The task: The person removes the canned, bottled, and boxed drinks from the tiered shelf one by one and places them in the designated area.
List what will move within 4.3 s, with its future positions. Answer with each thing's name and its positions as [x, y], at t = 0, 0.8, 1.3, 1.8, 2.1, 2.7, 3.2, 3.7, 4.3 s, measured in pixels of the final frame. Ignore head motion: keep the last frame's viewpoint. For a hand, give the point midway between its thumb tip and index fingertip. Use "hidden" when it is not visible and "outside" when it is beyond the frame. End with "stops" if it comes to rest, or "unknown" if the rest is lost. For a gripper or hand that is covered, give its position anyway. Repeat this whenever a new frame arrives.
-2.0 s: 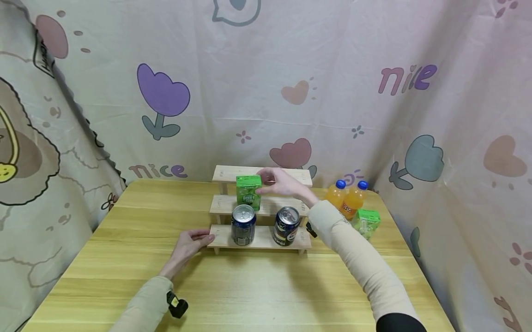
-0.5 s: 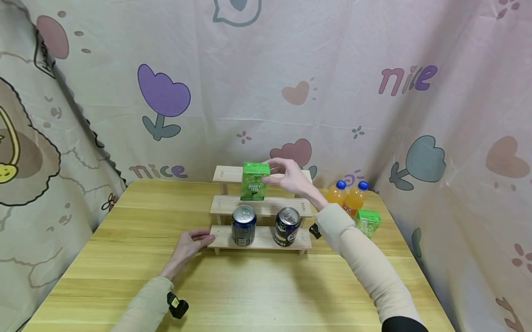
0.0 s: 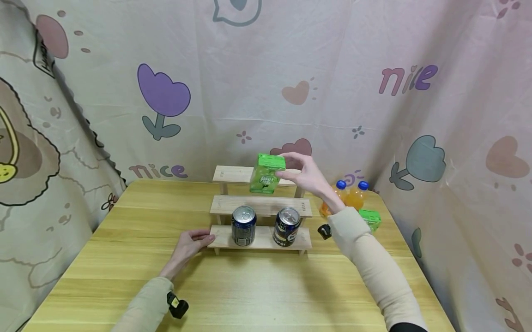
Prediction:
green juice box: [267, 174] [300, 170] [321, 182] [334, 195] [335, 202] [334, 212] [333, 218] stops
right hand: [271, 166] [310, 165] [331, 177] [343, 191] [344, 198] [339, 207] [337, 211] stops

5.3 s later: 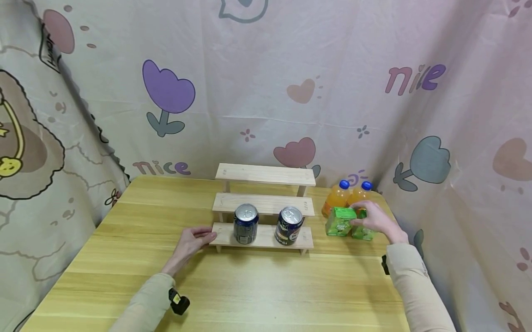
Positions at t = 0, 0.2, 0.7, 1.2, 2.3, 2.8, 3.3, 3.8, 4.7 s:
dark blue drink can with pale logo: [288, 226] [288, 226] [288, 226] [288, 226] [288, 226] [288, 226] [288, 226] [288, 227] [308, 229]
right hand: [347, 218] [347, 218] [347, 219] [347, 215] [298, 218] [285, 220] [283, 219] [282, 220] [305, 224]

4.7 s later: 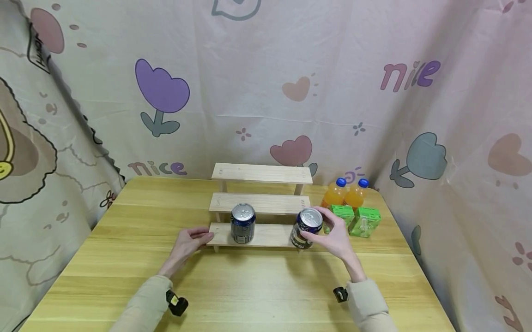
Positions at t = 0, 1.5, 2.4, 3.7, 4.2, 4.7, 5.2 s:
dark blue drink can with pale logo: [306, 228] [361, 240] [369, 244] stops
right hand: [302, 223] [362, 235] [370, 238] [371, 239] [371, 225] [324, 216] [284, 217]

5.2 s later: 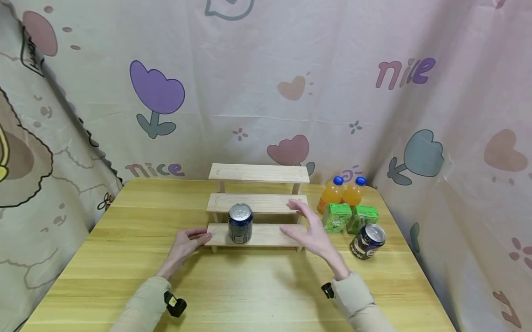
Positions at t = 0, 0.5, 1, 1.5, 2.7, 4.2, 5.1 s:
dark blue drink can: [240, 224] [240, 224] [240, 224] [240, 223] [275, 223] [341, 234] [340, 236]
right hand: [281, 216] [257, 217] [239, 218] [232, 218] [268, 218] [339, 228] [337, 232]

